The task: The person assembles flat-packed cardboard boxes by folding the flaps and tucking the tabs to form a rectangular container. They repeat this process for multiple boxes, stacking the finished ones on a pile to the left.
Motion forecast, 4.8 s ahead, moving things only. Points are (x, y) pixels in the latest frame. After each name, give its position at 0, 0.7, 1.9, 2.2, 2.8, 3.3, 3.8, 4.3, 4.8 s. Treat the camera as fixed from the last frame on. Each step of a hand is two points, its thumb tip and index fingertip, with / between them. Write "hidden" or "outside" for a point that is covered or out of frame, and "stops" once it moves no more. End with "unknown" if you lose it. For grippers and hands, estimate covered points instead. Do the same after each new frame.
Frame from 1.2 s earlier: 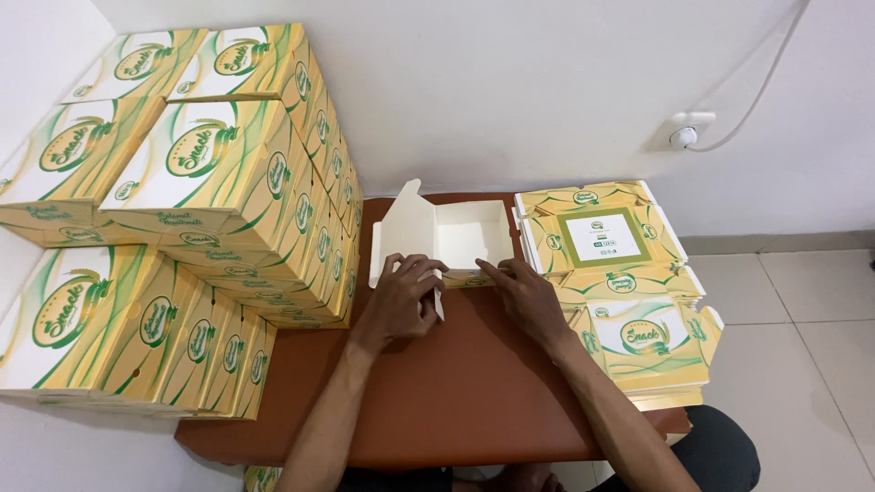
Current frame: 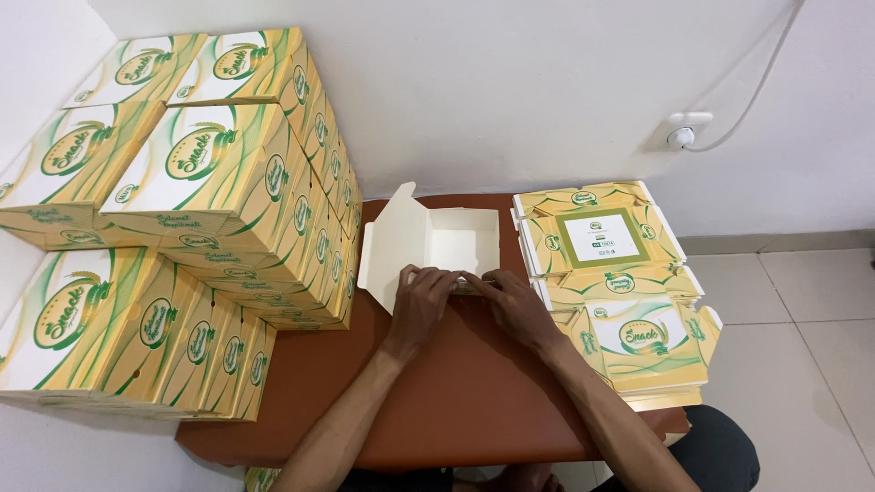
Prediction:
yellow and white snack box: (446, 251) (480, 288) (469, 270) (473, 271) (473, 268) (470, 267) (470, 266) (466, 268) (454, 319)
left hand: (457, 283)/(460, 275) (455, 288)/(444, 297) (417, 258)/(418, 253) (429, 271)/(425, 235) (435, 299)/(435, 241) (450, 291)/(467, 278) (458, 306)/(468, 285) (461, 306)/(466, 289) (474, 374)/(455, 297)
right hand: (488, 293)/(465, 275) (521, 262)/(534, 237) (527, 253)/(530, 249) (519, 266)/(523, 238) (506, 284)/(504, 239) (489, 288)/(477, 273) (485, 299)/(479, 276) (486, 297)/(479, 280) (481, 314)/(467, 316)

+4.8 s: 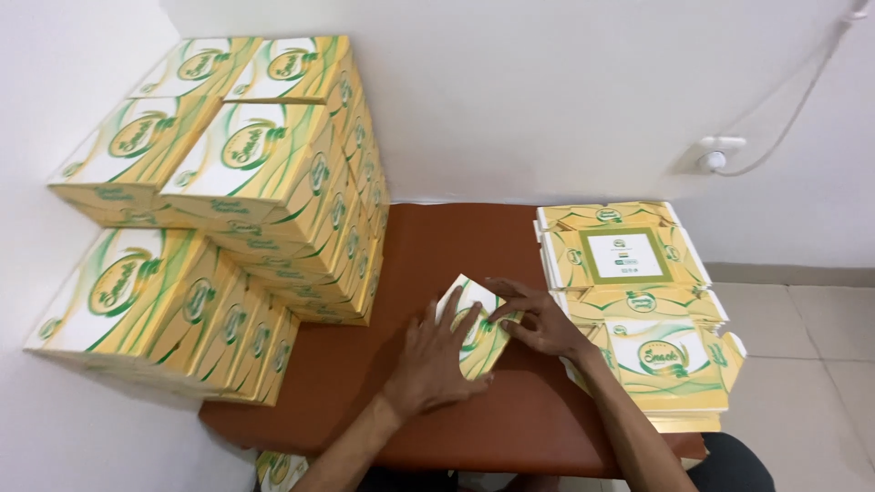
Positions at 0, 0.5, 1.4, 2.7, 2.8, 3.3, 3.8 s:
yellow and white snack box: (473, 325) (233, 373) (107, 278) stops
flat unfolded snack box blank: (638, 301) (638, 301) (638, 301) (584, 262) (575, 248) (485, 262) (484, 267)
left hand: (491, 379)/(478, 302) (251, 467)/(197, 346) (133, 319)/(43, 270) (495, 299)/(485, 253) (484, 293)/(479, 248) (452, 290)/(433, 246) (454, 292)/(420, 248)
right hand: (501, 321)/(487, 322) (499, 316)/(492, 306) (559, 292)/(563, 269) (671, 235)/(662, 202) (678, 228)/(670, 201) (530, 290)/(567, 243) (514, 313)/(529, 259)

